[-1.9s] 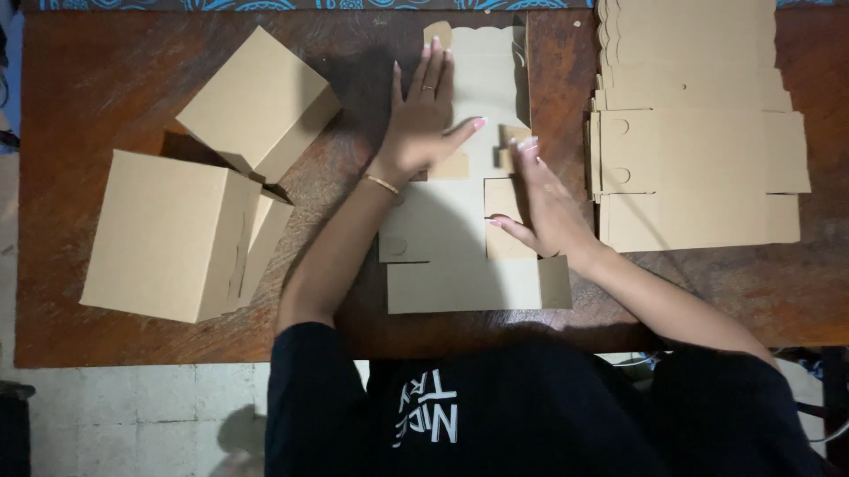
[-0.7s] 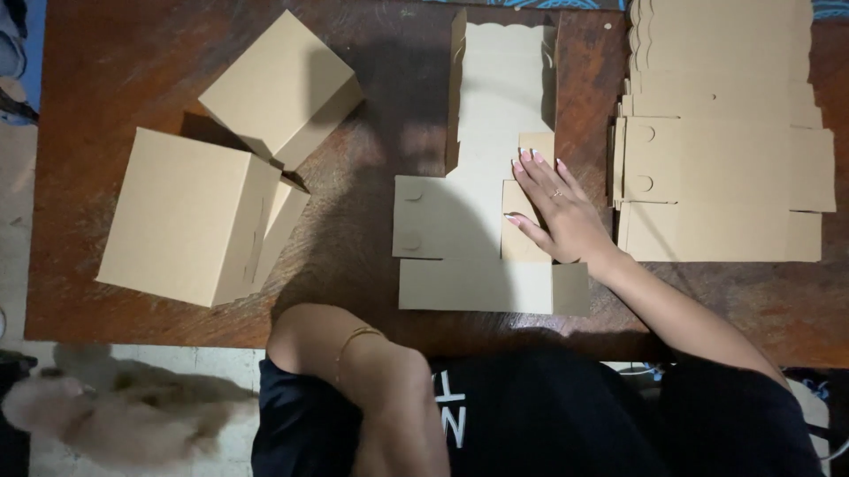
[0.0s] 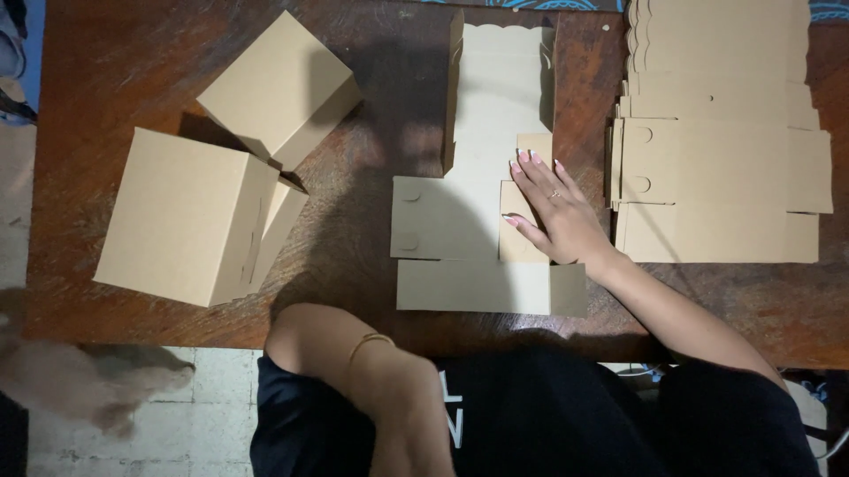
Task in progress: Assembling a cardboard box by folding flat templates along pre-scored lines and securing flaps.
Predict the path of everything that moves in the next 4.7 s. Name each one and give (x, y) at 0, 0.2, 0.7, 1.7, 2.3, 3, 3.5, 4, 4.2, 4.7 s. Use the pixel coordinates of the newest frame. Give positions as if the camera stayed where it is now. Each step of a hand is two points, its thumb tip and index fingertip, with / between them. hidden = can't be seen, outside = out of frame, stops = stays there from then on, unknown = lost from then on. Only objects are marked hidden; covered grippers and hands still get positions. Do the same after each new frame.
die-cut cardboard box template: (492, 176) (492, 175) (487, 178) (496, 161) stops
left hand: (447, 417)/(480, 457) (449, 363)/(478, 385) (476, 227)/(491, 228) (443, 194)/(452, 162) (484, 240)/(490, 191) (485, 242)/(493, 189) (485, 243)/(493, 191) (456, 236)/(442, 206) (435, 252)/(406, 235) (442, 254)/(442, 227)
right hand: (506, 221)/(510, 169) (507, 220)/(511, 167) (503, 222)/(508, 170) (515, 206)/(519, 164) (511, 209)/(511, 163) (576, 231)/(543, 192) (521, 275)/(521, 197) (502, 265)/(503, 192) stops

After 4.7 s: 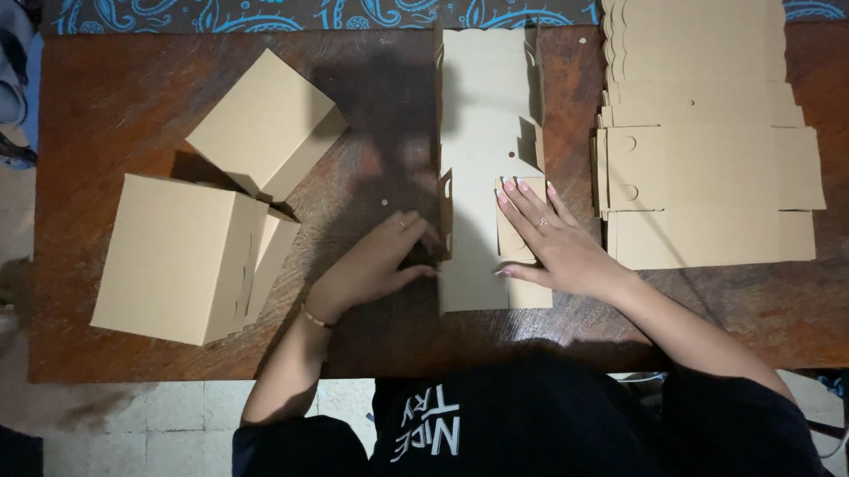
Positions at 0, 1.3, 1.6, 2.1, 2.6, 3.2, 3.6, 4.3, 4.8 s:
die-cut cardboard box template: (488, 174) (488, 175) (487, 172) (484, 172) (485, 175) (488, 159) (488, 160) (489, 163) (486, 156)
left hand: (437, 273)/(436, 245) (498, 297)/(494, 227) (475, 270)/(461, 194) (461, 95)/(417, 57) (438, 67)/(431, 40) (422, 48)/(415, 21) (424, 48)/(418, 20) (436, 39)/(443, 34) (429, 21)/(427, 16)
right hand: (500, 275)/(497, 203) (488, 277)/(488, 209) (552, 221)/(539, 180) (532, 82)/(547, 74) (540, 56)/(546, 54) (548, 35)/(552, 10) (557, 41)/(545, 11) (554, 25)/(539, 33) (558, 31)/(565, 38)

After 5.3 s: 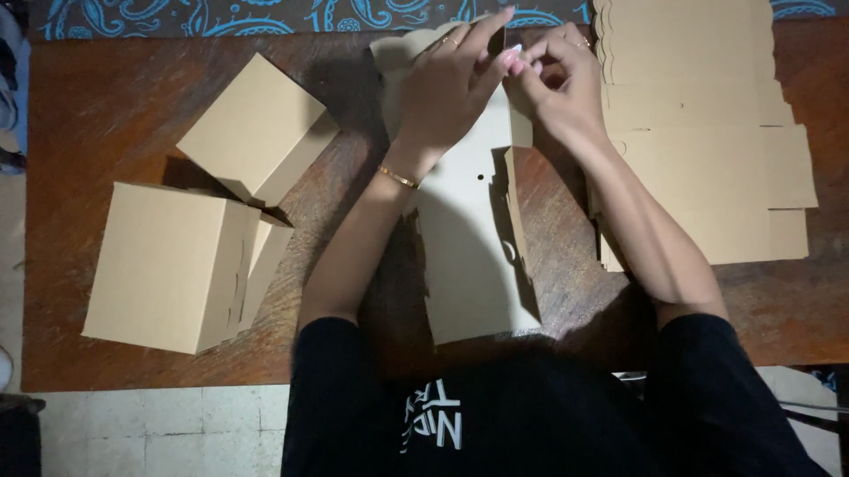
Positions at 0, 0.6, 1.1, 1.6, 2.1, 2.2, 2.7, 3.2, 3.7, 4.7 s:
die-cut cardboard box template: (464, 188) (475, 194) (475, 194) (481, 200) (504, 187) (504, 187) (520, 199) (519, 195) (519, 196) (531, 201)
left hand: (508, 53)/(508, 14) (507, 75)/(512, 29) (519, 81)/(509, 20) (530, 116)/(539, 41) (460, 63)/(419, 73) (455, 75)/(420, 97) (462, 87)/(441, 106) (476, 61)/(469, 75) (492, 63)/(478, 81) (506, 74)/(479, 96)
right hand: (515, 59)/(521, 68) (527, 51)/(534, 74) (525, 53)/(537, 71) (508, 69)/(533, 76) (544, 63)/(541, 41) (539, 62)/(557, 48) (503, 71)/(506, 91) (510, 65)/(517, 92) (510, 61)/(497, 94) (507, 73)/(505, 91)

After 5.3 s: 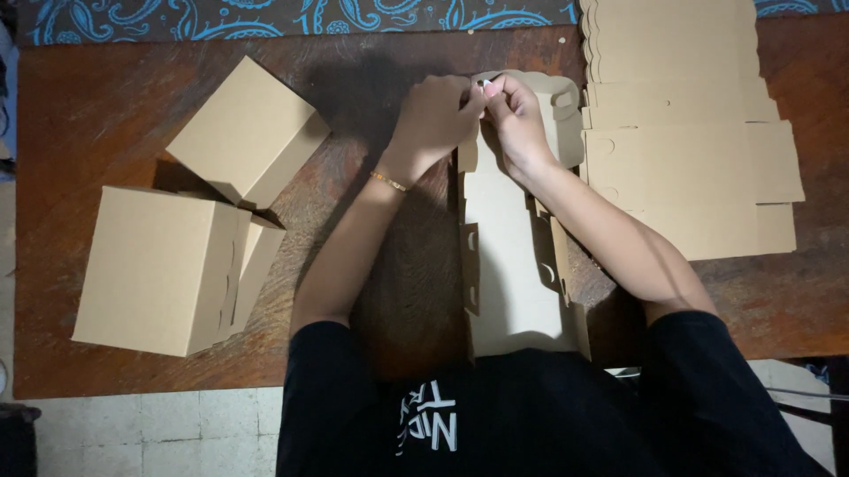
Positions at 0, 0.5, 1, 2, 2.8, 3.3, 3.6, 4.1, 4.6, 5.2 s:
die-cut cardboard box template: (512, 205) (480, 188) (453, 132) (427, 156) (454, 125) (439, 115) stops
left hand: (480, 92)/(456, 121) (410, 84)/(402, 101) (385, 24)/(368, 41) (477, 71)/(456, 92) (466, 61)/(455, 29) (493, 87)/(497, 46) (494, 93)/(491, 45) (494, 96)/(493, 50) stops
right hand: (484, 88)/(486, 102) (510, 55)/(503, 67) (494, 108)/(505, 90) (479, 126)/(494, 124) (529, 45)/(527, 59) (514, 65)/(532, 87) (512, 67)/(526, 90) (511, 73)/(525, 94) (514, 74)/(528, 94) (510, 75)/(519, 96)

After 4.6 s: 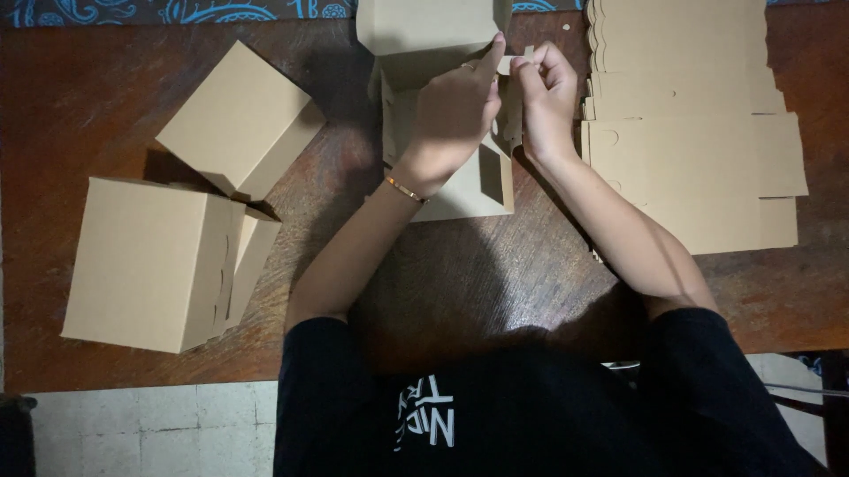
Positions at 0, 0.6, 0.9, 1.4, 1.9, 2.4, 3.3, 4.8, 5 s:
die-cut cardboard box template: (439, 103) (438, 105) (439, 104) (439, 105) (439, 105) (436, 105) (437, 106) (435, 108) (462, 101)
left hand: (493, 85)/(500, 38) (497, 88)/(498, 40) (497, 91)/(500, 43) (495, 88)/(500, 43) (489, 90)/(498, 41) (495, 88)/(497, 42) (497, 93)/(498, 45) (487, 110)/(476, 83) (476, 76)/(446, 75)
right hand: (519, 61)/(533, 82) (514, 62)/(524, 83) (516, 65)/(526, 88) (517, 64)/(527, 87) (517, 62)/(529, 86) (512, 63)/(521, 87) (522, 60)/(520, 84) (488, 80)/(501, 79) (525, 69)/(524, 53)

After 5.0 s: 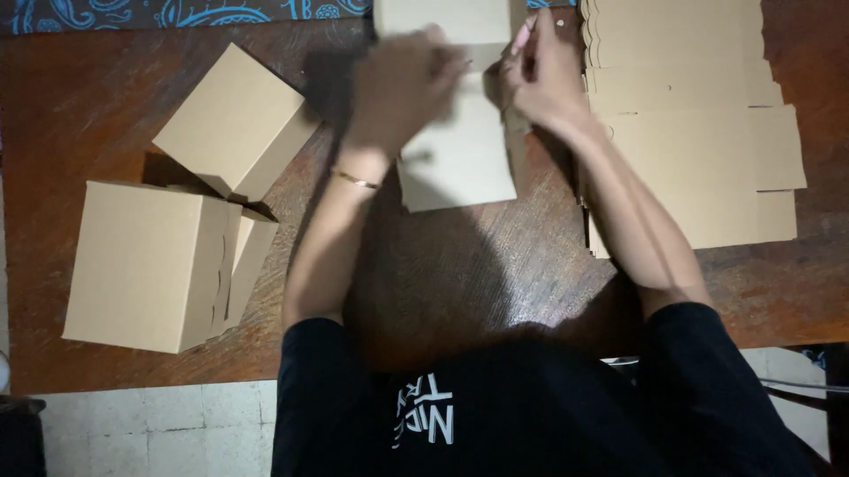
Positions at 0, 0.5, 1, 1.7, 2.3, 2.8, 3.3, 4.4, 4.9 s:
die-cut cardboard box template: (458, 95) (508, 83) (518, 80) (495, 86) (514, 86) (517, 75) (512, 74) (517, 75) (518, 78)
left hand: (471, 70)/(441, 70) (449, 55)/(409, 96) (449, 53)/(441, 87) (402, 13)/(391, 56) (459, 87)/(450, 103) (487, 123)/(476, 103) (419, 34)/(425, 31) (446, 64)/(422, 73) (440, 63)/(441, 90)
right hand: (520, 62)/(520, 47) (531, 44)/(552, 27) (459, 110)/(466, 108) (443, 154)/(446, 157) (463, 88)/(465, 106) (479, 74)/(490, 94) (469, 87)/(475, 99) (483, 67)/(492, 78) (481, 72)/(469, 56)

